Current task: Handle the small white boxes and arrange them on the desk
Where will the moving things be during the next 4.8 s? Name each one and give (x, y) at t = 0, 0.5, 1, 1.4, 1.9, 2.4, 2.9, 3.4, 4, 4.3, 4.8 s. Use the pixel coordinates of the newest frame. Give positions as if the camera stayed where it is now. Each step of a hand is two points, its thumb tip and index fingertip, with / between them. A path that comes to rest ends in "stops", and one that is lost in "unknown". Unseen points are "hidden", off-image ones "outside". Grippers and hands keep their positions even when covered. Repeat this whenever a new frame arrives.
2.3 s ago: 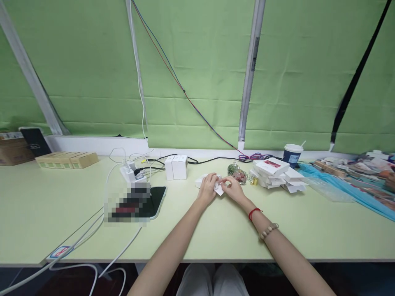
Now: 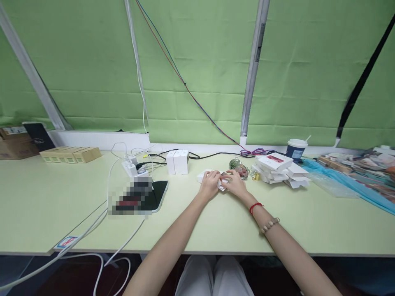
small white carton with red picture: (212, 179) (213, 179) (210, 175) (208, 177) (207, 176) (209, 175) (210, 175) (208, 172) (208, 167) stops
clear packet with reddish contents: hidden hidden (219, 171) (219, 176) (218, 174) (219, 173) (224, 173) (226, 182) (230, 182) (228, 182) (226, 181)
left hand: (217, 181)/(221, 181) (216, 182)/(223, 171) (210, 180)/(217, 168) (210, 181)/(217, 174) (209, 180)/(216, 172) (210, 180)/(215, 170) (212, 179)/(217, 169) (206, 178)/(205, 164) (209, 170)/(204, 160) stops
right hand: (221, 182)/(221, 180) (223, 180)/(221, 178) (225, 171)/(225, 170) (224, 174)/(225, 172) (223, 177)/(222, 172) (224, 172)/(222, 169) (230, 168)/(228, 167) (232, 167)/(228, 168) (231, 167)/(229, 166) (229, 168)/(229, 167) (226, 172)/(226, 172)

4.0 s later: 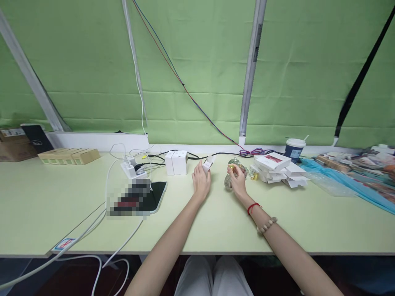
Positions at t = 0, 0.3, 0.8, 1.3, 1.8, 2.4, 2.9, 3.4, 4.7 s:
clear packet with reddish contents: (228, 182) (227, 182) (225, 181) (230, 184) (231, 184) (229, 180) (224, 177) stops
left hand: (208, 171)/(202, 161) (208, 172)/(204, 163) (207, 172)/(203, 163) (207, 172)/(203, 163) (228, 180)/(227, 175) (226, 180)/(225, 171) (221, 177)/(219, 171) (211, 172)/(206, 178) (209, 181)/(210, 179)
right hand: (229, 167)/(228, 166) (227, 169)/(227, 167) (224, 172)/(224, 172) (230, 169)/(229, 168) (230, 168)/(229, 166) (236, 166)/(232, 166) (231, 168)/(226, 171) (230, 172)/(231, 177) (229, 172)/(230, 168)

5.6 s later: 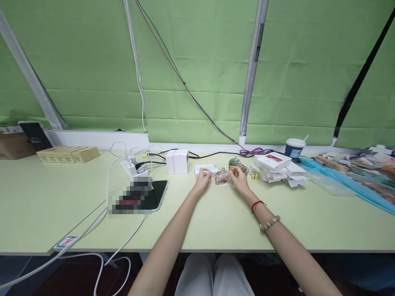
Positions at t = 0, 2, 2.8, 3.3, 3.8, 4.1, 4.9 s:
clear packet with reddish contents: (222, 177) (224, 177) (230, 177) (233, 177) (235, 173) (237, 171) (242, 174)
right hand: (230, 171)/(230, 167) (235, 167)/(230, 163) (224, 174)/(227, 168) (236, 175)/(230, 166) (232, 172)/(234, 163) (233, 172)/(240, 160) (253, 172)/(247, 164)

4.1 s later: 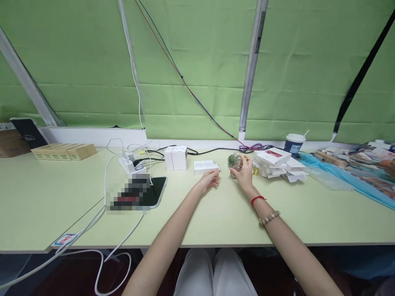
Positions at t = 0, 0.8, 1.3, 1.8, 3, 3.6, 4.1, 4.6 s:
left hand: (220, 170)/(221, 173) (221, 173)/(218, 170) (219, 170)/(219, 174) (217, 166)/(216, 167) (209, 167)/(214, 168) (206, 166)/(208, 167) (208, 173)/(207, 167) (214, 174)/(206, 165)
right hand: (232, 168)/(239, 156) (252, 168)/(246, 160) (250, 173)/(252, 172) (243, 164)/(245, 163) (255, 162)/(249, 165) (252, 166)/(253, 165) (251, 171)/(249, 170) unknown

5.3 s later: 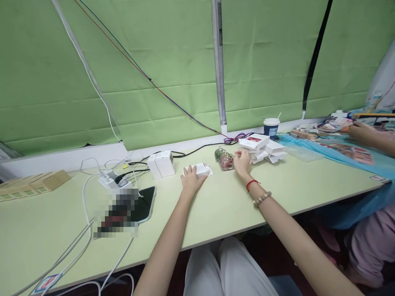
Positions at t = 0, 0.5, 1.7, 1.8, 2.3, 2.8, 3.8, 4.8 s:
small white carton with red picture: (197, 171) (198, 171) (200, 174) (199, 174) (197, 179) (203, 187) (207, 186) (206, 185)
white inner box tray: hidden hidden hidden hidden hidden (213, 190) (223, 181) (222, 178)
left hand: (206, 176)/(196, 166) (206, 175)/(197, 167) (195, 166)/(197, 169) (194, 167)/(197, 168) (196, 174)/(197, 171) (218, 195)/(200, 177) (214, 195)/(196, 180) (211, 192)/(192, 180)
right hand: (237, 154)/(235, 154) (239, 158)/(237, 157) (212, 169)/(216, 172) (212, 169)/(216, 172) (211, 175)/(214, 176) (214, 181)/(216, 180) (226, 171)/(223, 173) (227, 170)/(224, 170)

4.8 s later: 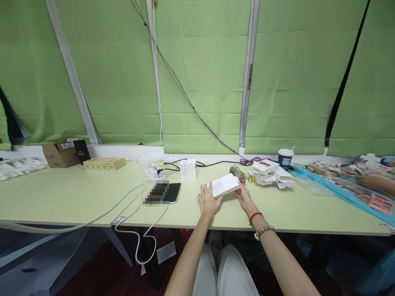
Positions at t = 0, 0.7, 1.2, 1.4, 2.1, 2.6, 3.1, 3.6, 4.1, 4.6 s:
small white carton with red picture: (220, 188) (220, 187) (222, 189) (220, 190) (226, 191) (226, 191) (258, 188) (263, 192) stops
white inner box tray: (233, 183) (234, 181) (238, 184) (251, 184) (289, 190) stops
left hand: (223, 195)/(210, 182) (222, 194)/(210, 183) (223, 196)/(212, 185) (223, 195)/(213, 186) (227, 198)/(219, 185) (227, 199)/(219, 183) (213, 197)/(212, 190) (214, 199)/(213, 196) (213, 196)/(212, 194) (219, 197)/(218, 204)
right hand: (238, 181)/(236, 182) (240, 181)/(237, 181) (241, 185)/(240, 186) (259, 188)/(259, 188) (272, 192)/(272, 191) (233, 186)/(238, 183) (257, 193)/(260, 186) (250, 199)/(256, 191) (249, 203)/(252, 210) (248, 203)/(252, 210)

